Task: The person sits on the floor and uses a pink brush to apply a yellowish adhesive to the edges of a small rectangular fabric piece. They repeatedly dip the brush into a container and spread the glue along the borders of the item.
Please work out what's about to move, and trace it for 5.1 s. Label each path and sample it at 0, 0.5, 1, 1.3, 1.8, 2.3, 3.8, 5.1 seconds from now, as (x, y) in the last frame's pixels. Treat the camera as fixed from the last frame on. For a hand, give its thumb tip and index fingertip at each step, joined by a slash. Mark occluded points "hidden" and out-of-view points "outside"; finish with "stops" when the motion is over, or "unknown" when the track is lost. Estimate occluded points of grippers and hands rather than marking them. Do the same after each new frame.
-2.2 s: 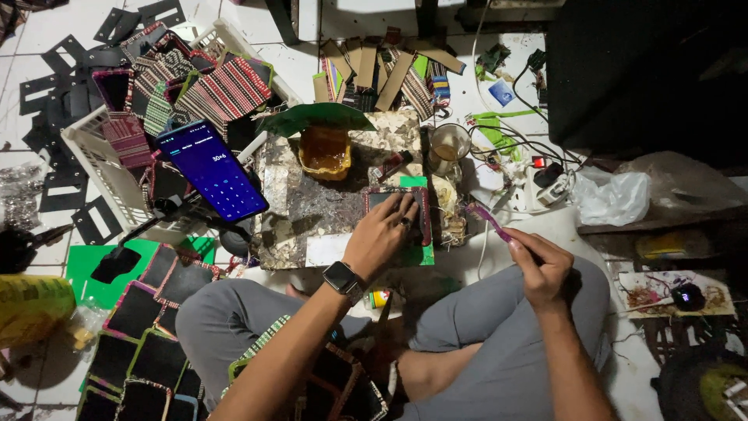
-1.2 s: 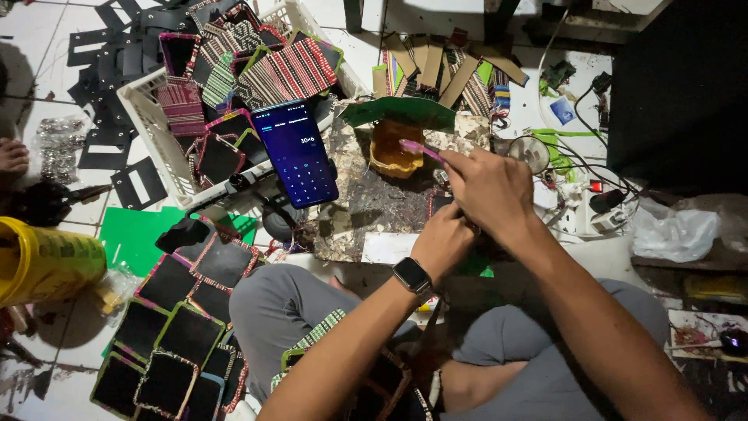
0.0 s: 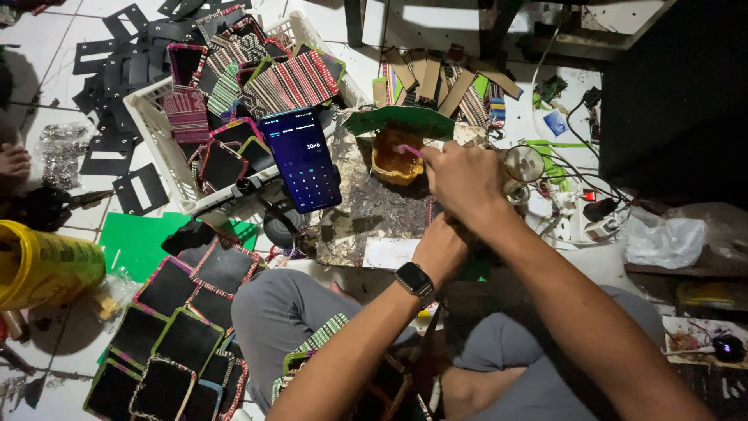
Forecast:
pink toothbrush: (425, 157) (460, 162) (535, 153) (463, 175) (539, 196) (529, 231) (526, 269) (527, 262)
left hand: (465, 236)/(463, 240) (471, 235)/(478, 228) (452, 234)/(478, 220) (468, 236)/(472, 230) stops
right hand: (430, 165)/(425, 162) (469, 169)/(466, 159) (550, 166)/(549, 153) (474, 186)/(465, 177) (546, 205)/(542, 189) (542, 243)/(535, 231) (542, 283)/(531, 268) (542, 272)/(533, 259)

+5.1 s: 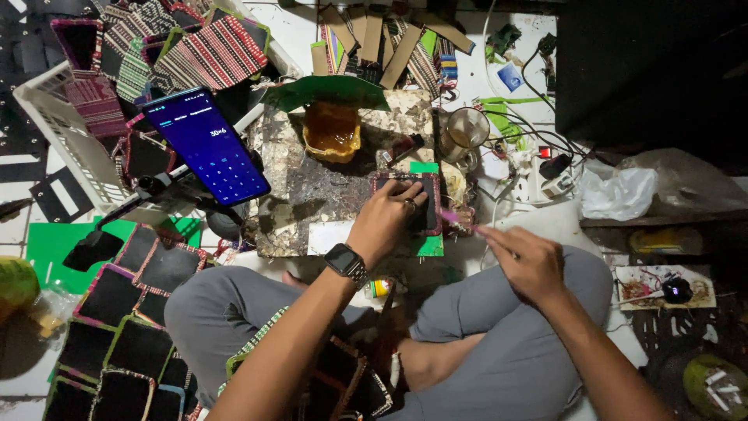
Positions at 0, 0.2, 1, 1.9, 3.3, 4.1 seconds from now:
pink toothbrush: (476, 230) (478, 236) (479, 240) (538, 217) (545, 218) (535, 215)
left hand: (413, 205)/(423, 198) (414, 208)/(425, 198) (411, 208)/(423, 199) (382, 203)/(371, 185) (397, 214)/(373, 165) (411, 213)/(419, 191)
right hand: (491, 239)/(481, 227) (494, 246)/(484, 234) (502, 247)/(489, 238) (548, 230)/(543, 218) (554, 229)/(548, 215) (545, 226)/(540, 212)

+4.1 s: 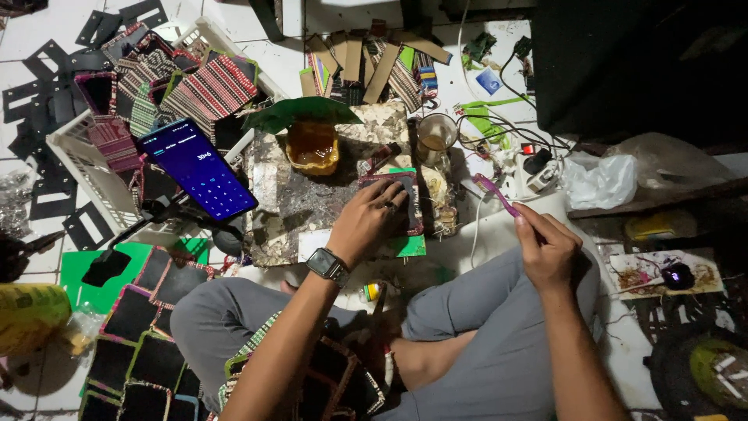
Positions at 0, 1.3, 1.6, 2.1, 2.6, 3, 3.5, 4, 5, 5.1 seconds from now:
pink toothbrush: (508, 207) (348, 142) (364, 169) (464, 209) (446, 182) (465, 221) (447, 233) (448, 226) (450, 248) (459, 238)
right hand: (518, 216)/(513, 203) (359, 149)/(354, 141) (379, 175)/(370, 174) (478, 215)/(470, 203) (460, 192)/(452, 182) (482, 230)/(471, 220) (457, 251)/(451, 235) (461, 240)/(452, 222) (473, 262)/(460, 248) (481, 252)/(468, 240)

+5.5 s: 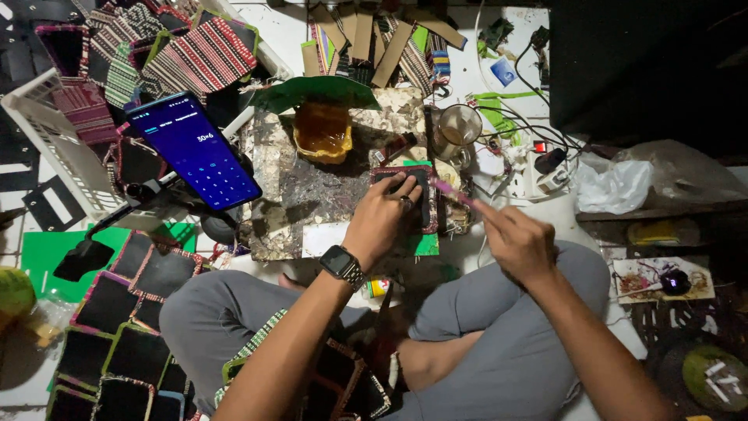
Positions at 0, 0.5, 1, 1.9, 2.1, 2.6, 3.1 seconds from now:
pink toothbrush: (469, 202) (467, 204) (466, 190) (443, 175) (459, 174) (467, 205) (464, 249)
right hand: (488, 217)/(476, 203) (487, 218)/(475, 207) (486, 204)/(474, 193) (465, 182)/(449, 173) (481, 185)/(467, 173) (489, 216)/(473, 203) (486, 259)/(474, 248)

